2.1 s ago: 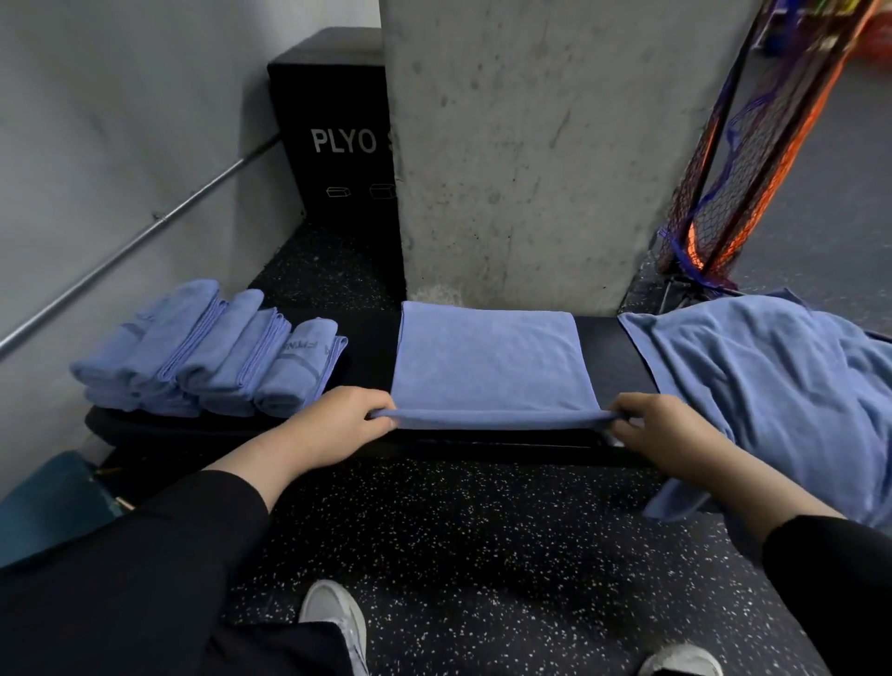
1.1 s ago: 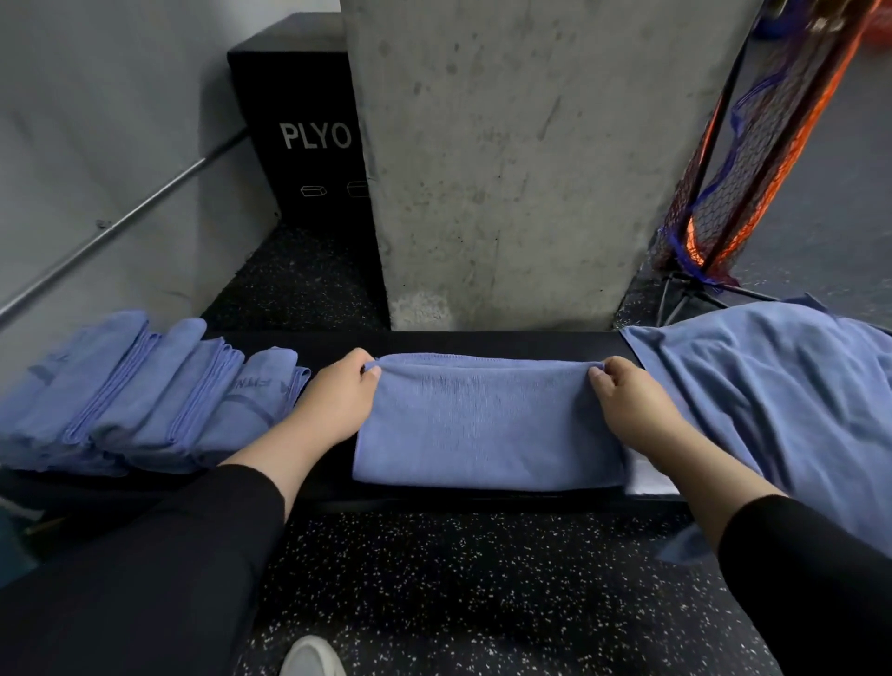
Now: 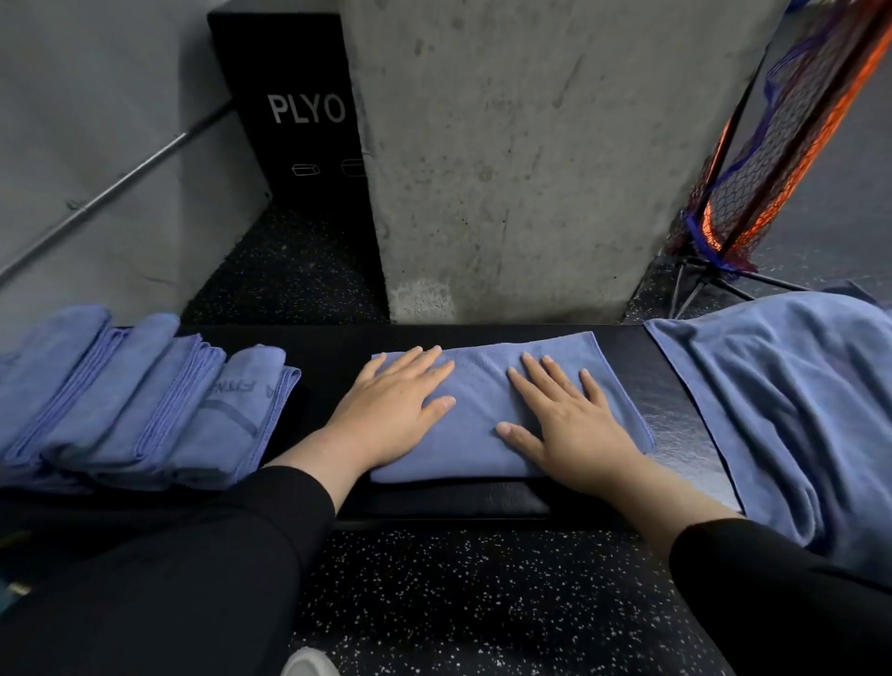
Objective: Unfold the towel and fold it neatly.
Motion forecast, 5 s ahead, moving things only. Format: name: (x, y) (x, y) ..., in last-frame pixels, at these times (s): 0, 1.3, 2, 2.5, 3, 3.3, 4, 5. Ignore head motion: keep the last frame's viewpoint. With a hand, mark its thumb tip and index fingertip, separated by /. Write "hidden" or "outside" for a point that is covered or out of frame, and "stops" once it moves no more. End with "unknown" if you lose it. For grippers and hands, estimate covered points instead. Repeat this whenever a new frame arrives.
blue microfiber towel: (499, 411) (496, 424) (515, 487) (516, 429) (516, 432) (512, 437) (514, 437) (518, 431)
left hand: (447, 393)/(451, 354) (411, 498)/(425, 441) (441, 458)/(421, 480) (456, 391)/(447, 336) (487, 424)/(488, 381) (465, 433)/(462, 380) (463, 481)/(477, 424) (499, 447)/(495, 395)
right hand: (499, 423)/(513, 364) (532, 547)/(506, 482) (582, 464)/(583, 491) (576, 373)/(594, 411) (528, 441)/(520, 401) (556, 460)/(534, 404) (561, 509)/(555, 464) (553, 430)/(534, 403)

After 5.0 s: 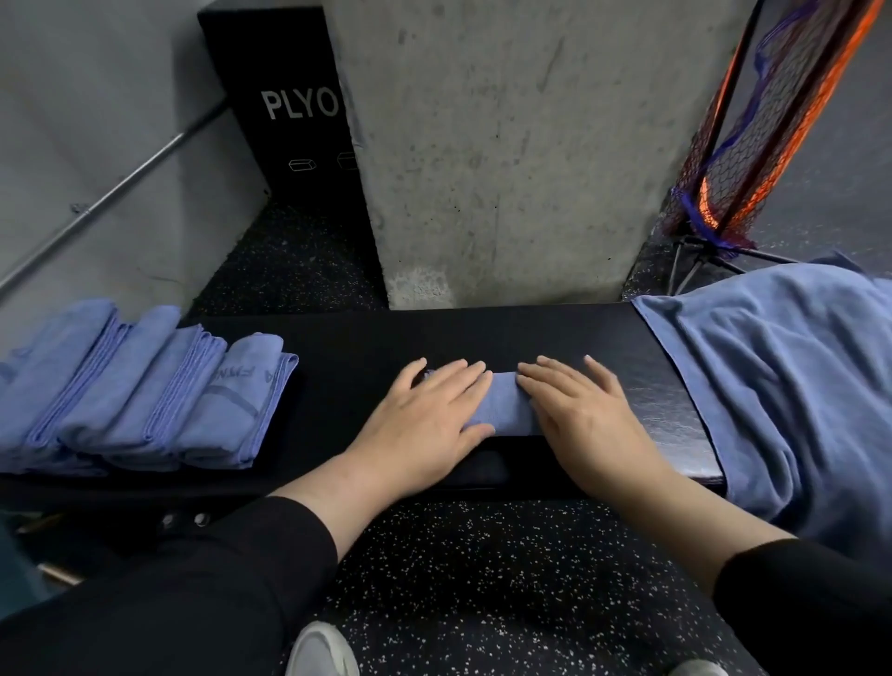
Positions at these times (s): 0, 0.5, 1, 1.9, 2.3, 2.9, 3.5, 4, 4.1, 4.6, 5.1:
blue microfiber towel: (502, 404) (495, 402) (432, 387) (312, 387) (209, 367) (189, 367) (216, 363) stops
blue towel with yoga fitness print: (787, 383) (787, 383) (787, 383) (787, 383) (787, 383) (787, 383) (787, 383) (787, 383) (787, 383) (837, 397) (640, 402)
left hand: (487, 421)/(484, 373) (454, 405)/(434, 361) (433, 357)/(448, 373) (324, 413)/(327, 400) (175, 414)/(160, 400) (149, 429)/(167, 401) (417, 367)/(423, 336) (630, 382)/(617, 361) (641, 390)/(626, 369) (635, 398)/(623, 377) (510, 370)/(530, 354)
right hand: (538, 403)/(521, 379) (538, 437)/(521, 379) (462, 456)/(470, 418) (324, 331)/(328, 332) (229, 317)/(249, 324) (237, 308)/(274, 289) (528, 389)/(533, 368) (783, 439)/(811, 422) (772, 446)/(820, 441) (714, 426)/(707, 418) (545, 403)/(545, 409)

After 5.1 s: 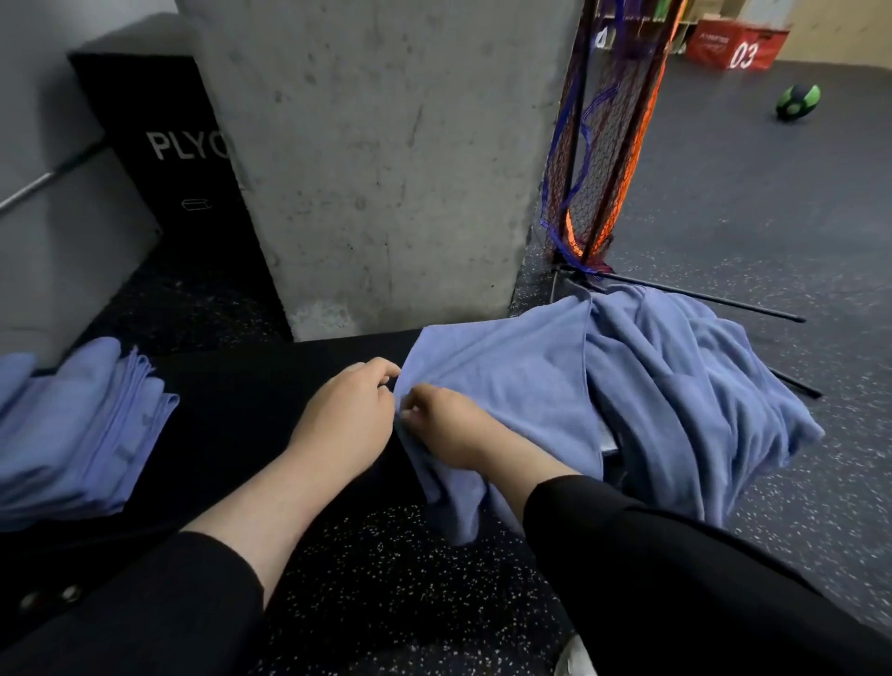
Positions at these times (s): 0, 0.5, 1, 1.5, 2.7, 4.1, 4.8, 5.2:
blue towel with yoga fitness print: (502, 404) (487, 408) (436, 415) (402, 422) (388, 409) (374, 423) (361, 442) (366, 412)
left hand: (374, 385)/(395, 370) (447, 445)/(440, 407) (362, 398)/(361, 366) (323, 373)/(326, 351) (371, 503)/(360, 467) (251, 499)/(251, 507) (221, 417)/(234, 428) (268, 377)/(271, 390)
right hand: (416, 413)/(417, 418) (495, 431)/(517, 413) (443, 391)/(457, 357) (421, 399)/(426, 365) (413, 476)/(418, 474) (525, 465)/(519, 461) (497, 380)/(484, 393) (467, 369)/(461, 369)

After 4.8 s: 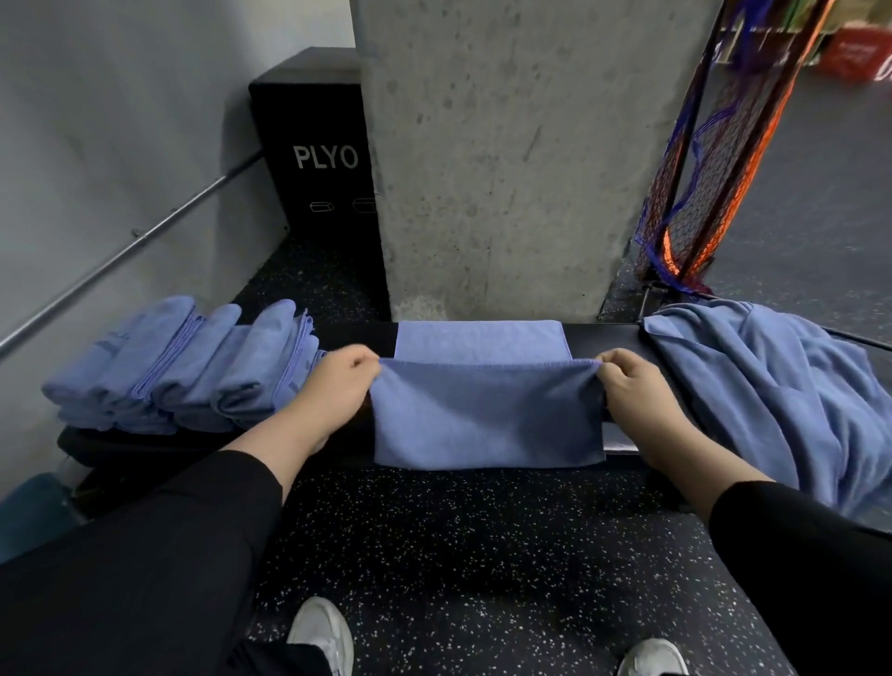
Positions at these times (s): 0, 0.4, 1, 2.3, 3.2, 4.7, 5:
blue towel with yoga fitness print: (486, 397) (481, 385) (494, 406) (497, 412) (498, 410) (496, 386) (503, 379)
left hand: (375, 366)/(383, 377) (399, 345)/(400, 356) (402, 404)/(397, 417) (418, 381)/(416, 396) (410, 329)/(415, 338) (390, 297)/(385, 308) (376, 283)/(367, 301)
right hand: (600, 368)/(588, 377) (567, 359)/(560, 359) (592, 400)/(601, 419) (575, 384)/(577, 401) (585, 335)/(581, 337) (600, 306)/(611, 313) (631, 293)/(625, 295)

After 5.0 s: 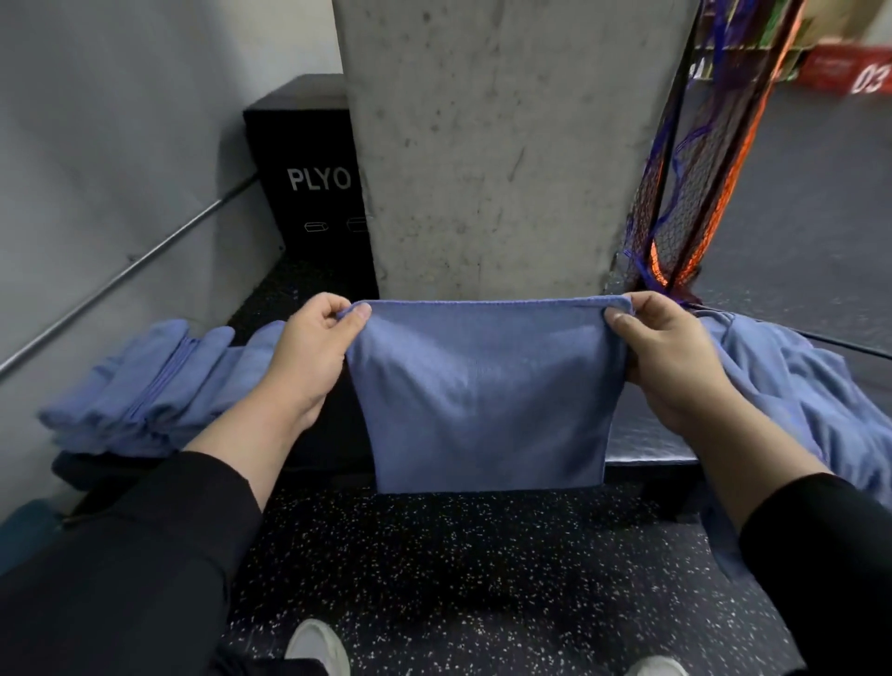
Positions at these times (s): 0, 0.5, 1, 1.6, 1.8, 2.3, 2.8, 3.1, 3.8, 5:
blue towel with yoga fitness print: (488, 393) (473, 396) (473, 412) (465, 407) (464, 402) (468, 398) (471, 396) (470, 392) (474, 426) (472, 409)
left hand: (364, 304)/(356, 320) (368, 319)/(365, 325) (412, 345)/(415, 333) (433, 382)/(435, 357) (430, 387)/(431, 354) (411, 475)/(419, 419) (390, 456)/(406, 436) (385, 445)/(393, 438) (376, 377)/(376, 388) (428, 415)/(435, 390)
right hand: (608, 308)/(602, 310) (571, 303)/(564, 309) (514, 338)/(521, 327) (484, 392)/(499, 363) (492, 382)/(501, 354) (536, 461)/(533, 444) (571, 451)/(564, 446) (582, 447)/(569, 442) (565, 385)/(563, 391) (479, 405)/(484, 376)

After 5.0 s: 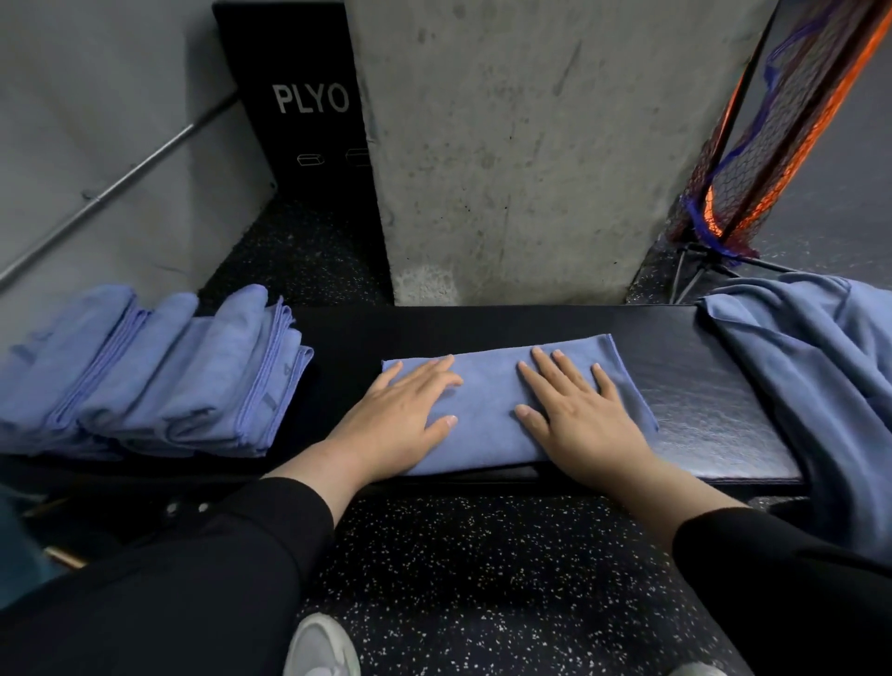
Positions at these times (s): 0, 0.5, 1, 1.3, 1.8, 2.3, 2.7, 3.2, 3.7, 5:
blue towel with yoga fitness print: (509, 404) (507, 390) (488, 377) (489, 382) (497, 366) (511, 421) (503, 405) (496, 393) (491, 400) (492, 392)
left hand: (451, 412)/(460, 377) (433, 399)/(429, 376) (415, 432)/(424, 432) (426, 427)/(438, 419) (480, 453)/(480, 413) (479, 409)/(479, 416) (440, 378)/(443, 351) (456, 355)/(453, 320) (474, 401)/(466, 352) (455, 378)/(440, 381)
right hand: (521, 404)/(522, 359) (486, 394)/(497, 399) (529, 390)/(521, 366) (509, 476)/(507, 437) (536, 418)/(548, 423) (566, 432)/(564, 441) (546, 368)/(550, 387) (539, 323)/(549, 324) (526, 409)/(513, 361) (529, 384)/(536, 372)

